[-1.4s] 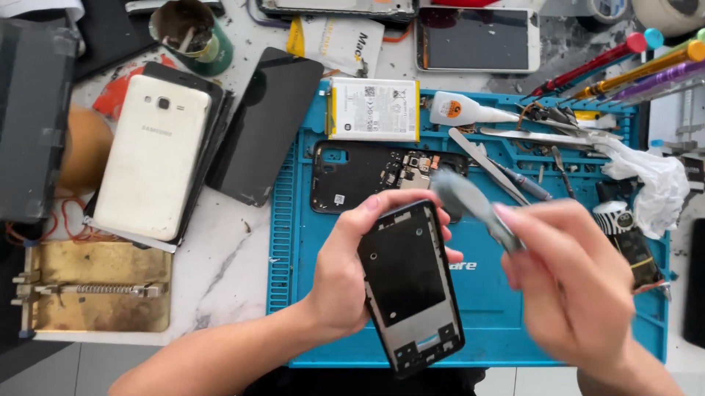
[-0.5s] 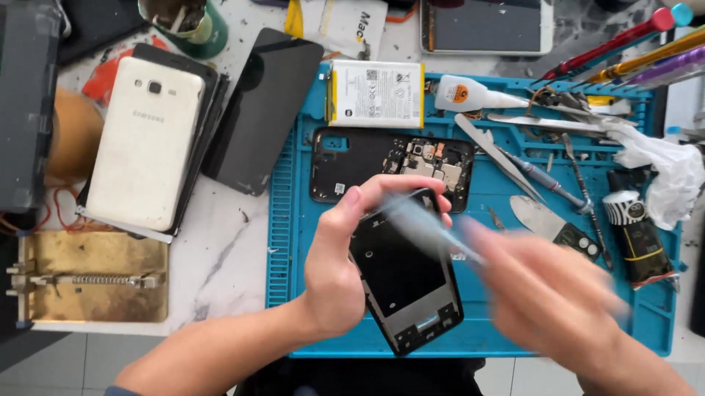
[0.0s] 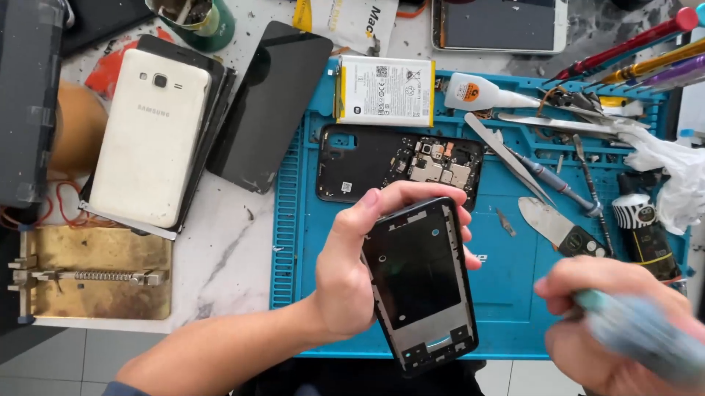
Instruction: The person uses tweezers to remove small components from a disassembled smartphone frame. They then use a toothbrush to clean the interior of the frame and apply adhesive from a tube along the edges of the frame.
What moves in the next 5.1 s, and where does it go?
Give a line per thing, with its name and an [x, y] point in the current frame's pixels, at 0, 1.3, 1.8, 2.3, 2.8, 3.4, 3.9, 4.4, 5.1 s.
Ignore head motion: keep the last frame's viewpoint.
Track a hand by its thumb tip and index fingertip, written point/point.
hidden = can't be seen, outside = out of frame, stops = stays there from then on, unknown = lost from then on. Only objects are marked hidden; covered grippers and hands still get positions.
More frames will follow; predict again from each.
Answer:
black smartphone frame: [420, 286] [491, 254] [495, 258] [489, 250] [503, 221] [429, 264] [426, 263] [417, 269] [360, 202]
blue-green toothbrush: [622, 319] [484, 152] [488, 172] [484, 198] [519, 110] [591, 226] [560, 178] [445, 186] [452, 227]
left hand: [374, 191]/[463, 203] [463, 130]/[555, 143] outside outside outside [459, 227]/[493, 214] [454, 243]/[481, 218] [352, 162]/[471, 210] [266, 126]/[411, 135]
right hand: [612, 287]/[550, 287] [514, 235]/[510, 195] [529, 239]/[531, 212] [521, 238]/[523, 209] [554, 199]/[548, 183] [636, 279]/[608, 246] [601, 259]/[611, 235] [500, 246]/[480, 209] [524, 257]/[488, 234]

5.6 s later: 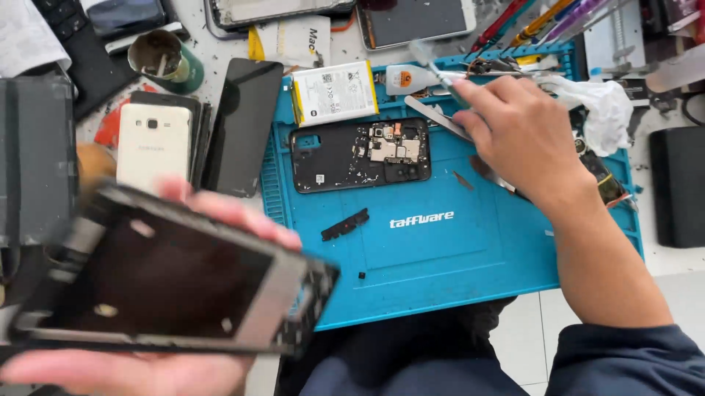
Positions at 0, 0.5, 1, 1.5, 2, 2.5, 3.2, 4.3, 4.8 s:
black smartphone frame: [176, 275] [326, 328] [373, 316] [368, 253] [353, 197] [384, 213] [429, 241] [460, 221] [437, 173]
blue-green toothbrush: [449, 84] [460, 98] stops
black adhesive tube: [600, 178] [600, 178] [590, 173] [602, 174] [439, 133] [482, 155] [526, 128] [530, 86] [553, 77]
small black tube cap: [554, 126] [554, 126] [558, 130] [527, 134] [364, 157] hidden hidden [491, 250] [491, 250]
left hand: outside/[185, 236] [258, 286]/[348, 267] [313, 270]/[396, 258] [380, 232]/[380, 190] [369, 171]/[374, 153] [395, 185]/[399, 187] [447, 197]/[441, 217] [472, 248]/[449, 170] [447, 128]/[476, 125]
right hand: [459, 120]/[459, 82] [525, 264]/[565, 223] [582, 218]/[605, 193] [639, 189]/[637, 165] [467, 113]/[455, 117] [493, 167]/[465, 108] [569, 88]/[533, 85] [604, 45]/[573, 55] [611, 64]/[586, 43]

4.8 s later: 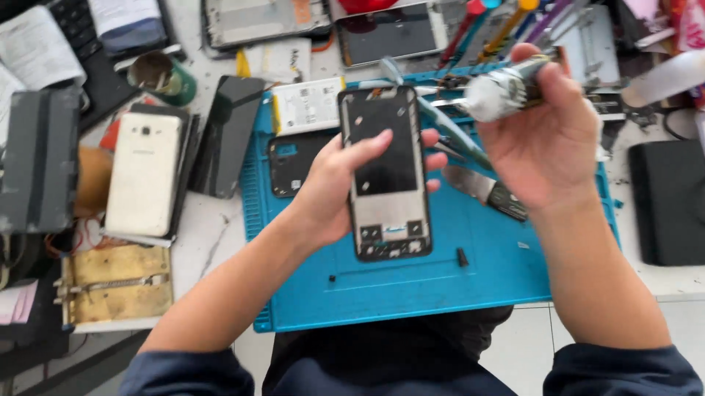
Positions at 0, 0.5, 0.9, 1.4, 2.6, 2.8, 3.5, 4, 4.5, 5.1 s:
black smartphone frame: [386, 174] [332, 174] [347, 185] [351, 178] stops
black adhesive tube: [512, 88] [420, 156] [388, 194] [384, 209] [377, 210] [376, 211] [374, 209] [377, 216] [378, 215] [385, 212]
left hand: [389, 131]/[424, 130] [289, 123]/[354, 117] [313, 133]/[374, 135] [318, 133]/[383, 148] stops
right hand: [545, 73]/[524, 55] [422, 180]/[417, 136] [389, 213]/[386, 171] [384, 226]/[383, 191] [376, 227]/[375, 191] [377, 228]/[376, 194] [373, 225]/[373, 192] [378, 233]/[373, 198] [379, 233]/[374, 198] [383, 230]/[383, 196]

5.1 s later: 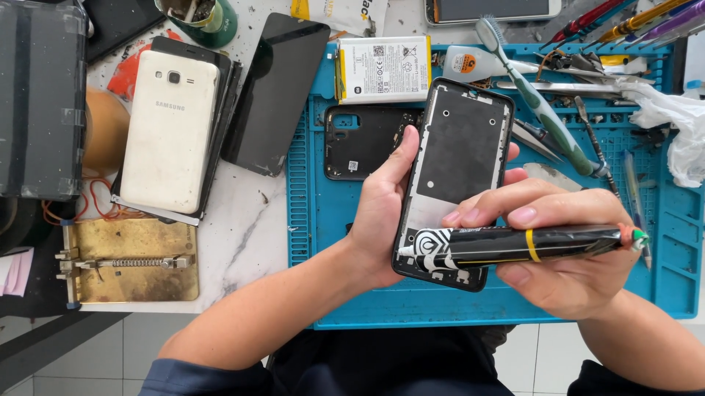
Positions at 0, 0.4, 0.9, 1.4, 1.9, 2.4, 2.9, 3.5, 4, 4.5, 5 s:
black smartphone frame: [454, 184] [457, 186] [457, 187] [457, 186] [457, 188] [461, 189] [463, 191] [462, 191] [464, 193] stops
black adhesive tube: [519, 244] [518, 238] [517, 248] [514, 251] [518, 241] [527, 230] [530, 234] [528, 234] [534, 224] [529, 234] [539, 221]
left hand: [411, 121]/[512, 149] [416, 125]/[511, 150] [417, 125]/[513, 147] [416, 124]/[512, 146] [418, 125]/[511, 148] [425, 127]/[518, 154] [427, 128]/[520, 155] [426, 128]/[519, 153] [431, 130]/[524, 156] [430, 132]/[526, 158] [432, 137]/[500, 169]
right hand: [510, 266]/[520, 224] [514, 260]/[526, 214] [511, 268]/[520, 224] [509, 273]/[514, 231] [514, 262]/[526, 216] [520, 252]/[539, 205] [523, 255]/[537, 210] [521, 255]/[537, 210] [523, 247]/[545, 197] [522, 256]/[540, 211] [527, 243]/[548, 195]

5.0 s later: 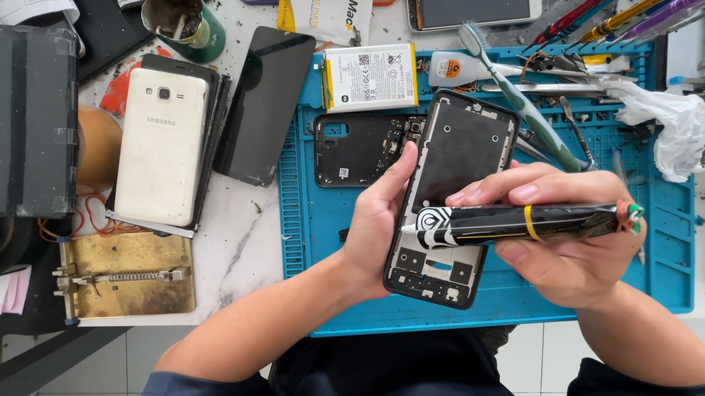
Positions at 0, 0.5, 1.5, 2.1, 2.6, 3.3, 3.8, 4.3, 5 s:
black smartphone frame: [452, 199] [454, 203] [459, 208] [460, 212] [463, 215] [471, 219] stops
black adhesive tube: [519, 222] [526, 212] [544, 189] [564, 171] [580, 151] [604, 133] [617, 124] [627, 119] [626, 123]
left hand: [415, 143]/[483, 171] [418, 146]/[477, 175] [424, 148]/[501, 165] [427, 153]/[507, 178] [435, 155]/[517, 183] [443, 158]/[526, 180] [446, 161]/[527, 184] [447, 161]/[530, 186] [444, 162]/[525, 181]
right hand: [509, 244]/[526, 196] [513, 235]/[538, 185] [526, 207]/[562, 163] [544, 189]/[582, 144] [557, 172]/[601, 124] [577, 150]/[626, 104] [589, 140]/[641, 94] [600, 133]/[655, 91] [594, 135]/[661, 98]

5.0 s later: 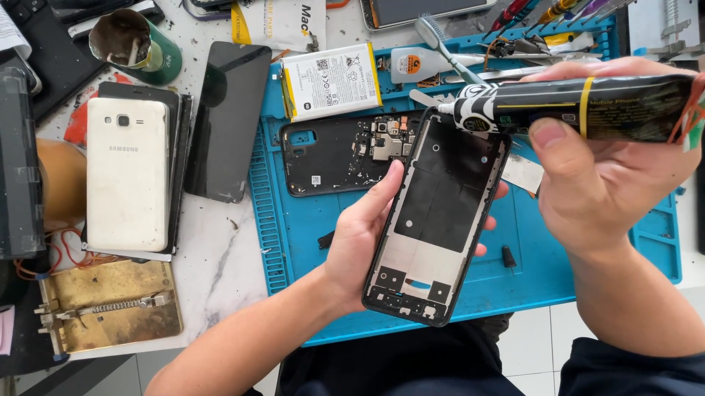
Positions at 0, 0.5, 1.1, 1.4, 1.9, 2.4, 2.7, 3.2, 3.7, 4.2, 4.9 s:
black smartphone frame: [436, 216] [433, 213] [429, 211] [406, 185] [347, 150] [346, 149] [346, 148] [347, 151] [352, 150] stops
black adhesive tube: [571, 107] [573, 111] [580, 114] [581, 112] [453, 209] [445, 211] [442, 212] [443, 214] [445, 213] [451, 210] [467, 197]
left hand: [402, 162]/[486, 173] [397, 160]/[482, 169] [394, 158]/[479, 167] [360, 142]/[440, 129] [295, 140]/[374, 97] [296, 141]/[376, 100] [296, 140]/[376, 100] [296, 141]/[379, 101] [303, 139]/[382, 100] [306, 142]/[384, 101] [306, 141]/[386, 105]
right hand: [541, 122]/[602, 79] [544, 123]/[608, 83] [554, 128]/[614, 86] [580, 135]/[609, 76] [450, 230]/[446, 187] [440, 232]/[439, 187] [437, 235]/[437, 190] [438, 235]/[437, 190] [438, 234]/[438, 188] [443, 228]/[444, 184] [450, 217]/[454, 172]

